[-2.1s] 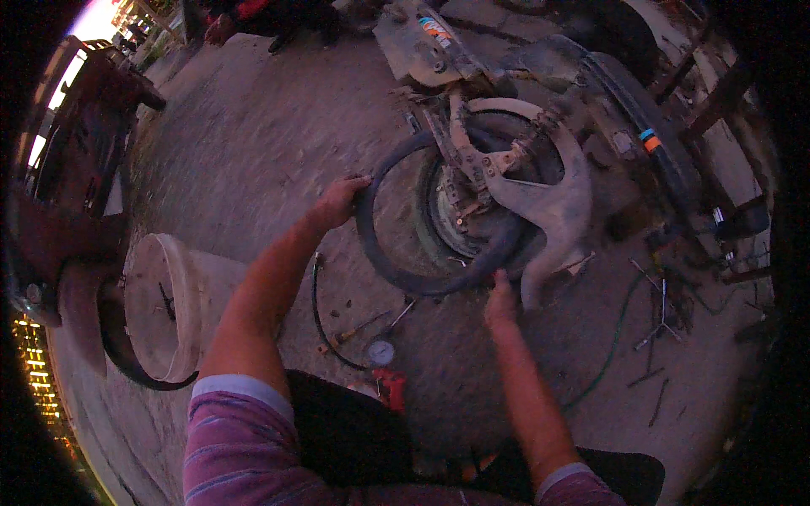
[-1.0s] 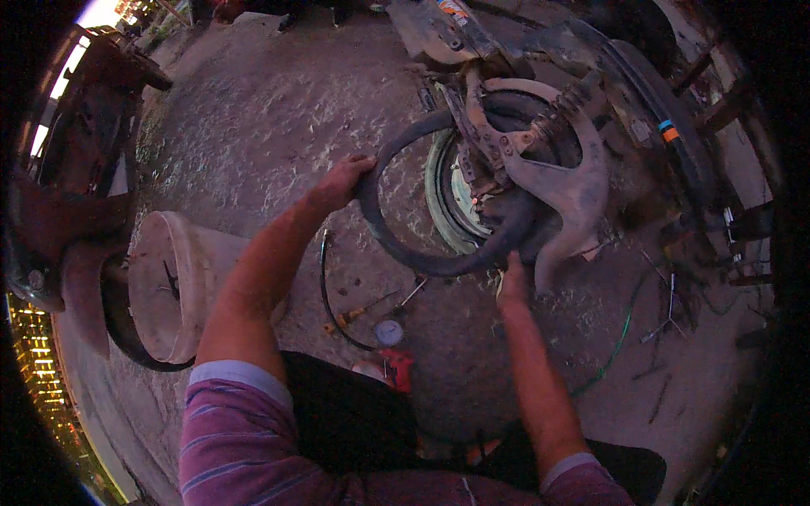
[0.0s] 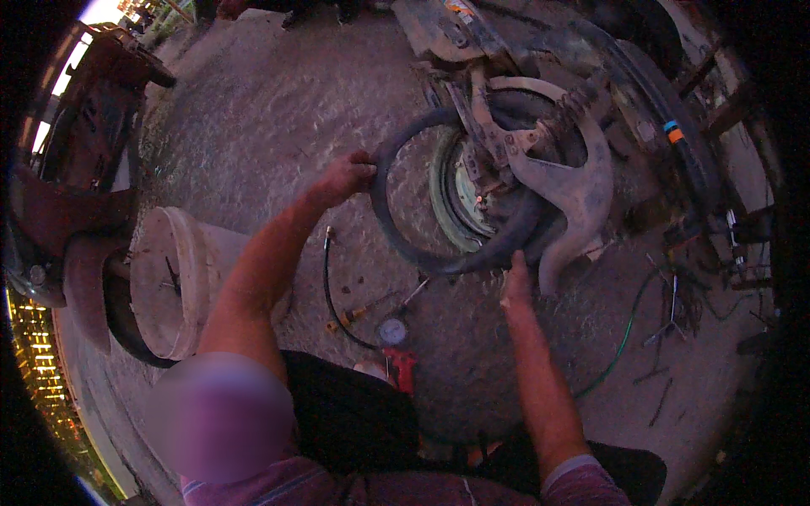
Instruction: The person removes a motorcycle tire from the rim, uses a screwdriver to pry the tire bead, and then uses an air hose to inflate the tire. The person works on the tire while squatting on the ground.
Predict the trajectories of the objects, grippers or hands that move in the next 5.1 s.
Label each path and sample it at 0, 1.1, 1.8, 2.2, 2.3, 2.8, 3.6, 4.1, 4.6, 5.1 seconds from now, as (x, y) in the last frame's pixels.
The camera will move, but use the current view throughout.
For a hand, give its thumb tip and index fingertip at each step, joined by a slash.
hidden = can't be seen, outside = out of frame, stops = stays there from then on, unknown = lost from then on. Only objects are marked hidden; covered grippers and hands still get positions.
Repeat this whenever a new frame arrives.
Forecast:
black rubber inner tube: (445, 266) (441, 261) (444, 253) (430, 236) (429, 235) (422, 221) (432, 224) (417, 219) (426, 226) (428, 227)
left hand: (371, 176)/(378, 167) (427, 273)/(418, 256) (440, 250)/(436, 248) (419, 240)/(411, 233) (417, 240)/(410, 231) (408, 195)/(395, 171) (417, 197)/(430, 200) (400, 188)/(417, 197) (414, 191)/(430, 204) (415, 200)/(425, 217)
right hand: (513, 250)/(508, 243) (454, 247)/(458, 245) (460, 248)/(452, 237) (458, 229)/(459, 203) (451, 236)/(451, 209) (448, 240)/(458, 222) (443, 231)/(446, 228) (422, 231)/(424, 222) (431, 233)/(426, 222) (432, 231)/(427, 233)

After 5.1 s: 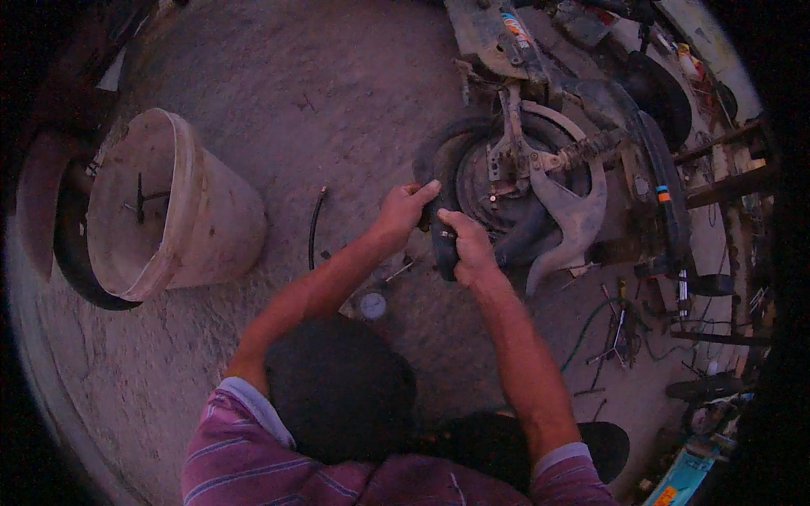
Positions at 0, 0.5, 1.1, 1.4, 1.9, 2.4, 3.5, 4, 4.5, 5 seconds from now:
black rubber inner tube: (440, 209) (434, 255) (437, 244) (437, 240) (438, 237) (433, 244) (437, 244) (436, 246) (430, 244) (490, 270)
left hand: (436, 181)/(438, 199) (428, 240)/(423, 255) (430, 196)/(443, 164) (435, 186)/(447, 155) (426, 179)/(433, 147) (430, 177)/(445, 150) (446, 174)/(462, 142) (444, 172)/(461, 144) (408, 208)/(425, 183) (479, 283)/(478, 265)
right hand: (445, 214)/(437, 214) (437, 275)/(446, 260) (494, 367)/(489, 349) (494, 366)/(491, 349) (487, 362)/(481, 347) (486, 364)/(481, 351) (494, 365)/(489, 346) stops

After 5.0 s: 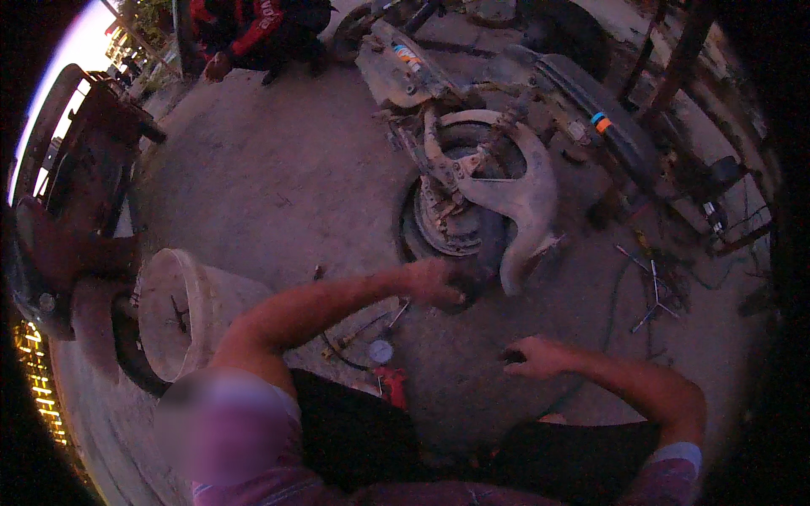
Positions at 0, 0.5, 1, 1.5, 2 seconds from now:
black rubber inner tube: (466, 286) (433, 295) stops
left hand: (458, 302)/(459, 285) (362, 111)/(403, 110) (279, 72)/(317, 61) (257, 72)/(296, 57) (254, 74)/(297, 59)

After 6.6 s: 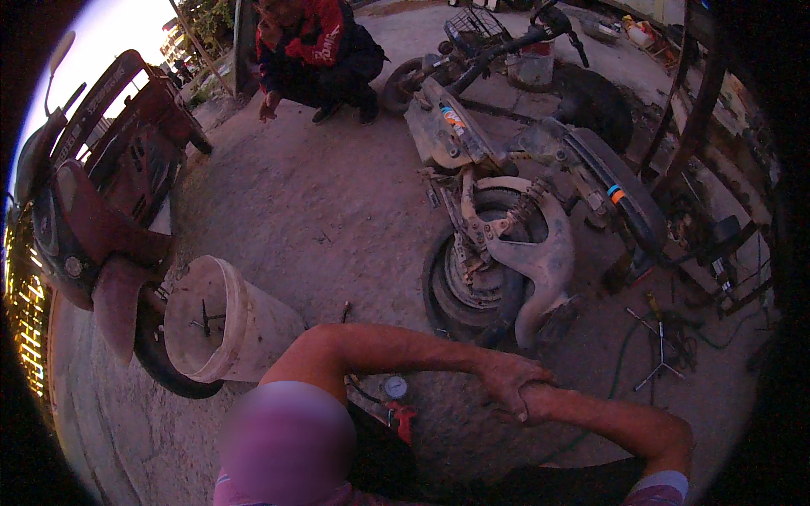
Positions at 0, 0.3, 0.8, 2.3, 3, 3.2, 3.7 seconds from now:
black rubber inner tube: (453, 329) (453, 329) (453, 329) (478, 326) stops
left hand: (514, 420)/(548, 380) (513, 420)/(549, 379) (512, 421)/(546, 382) (471, 342)/(471, 331) (472, 336)/(464, 339) (472, 338)/(466, 341) (468, 337)/(465, 335)

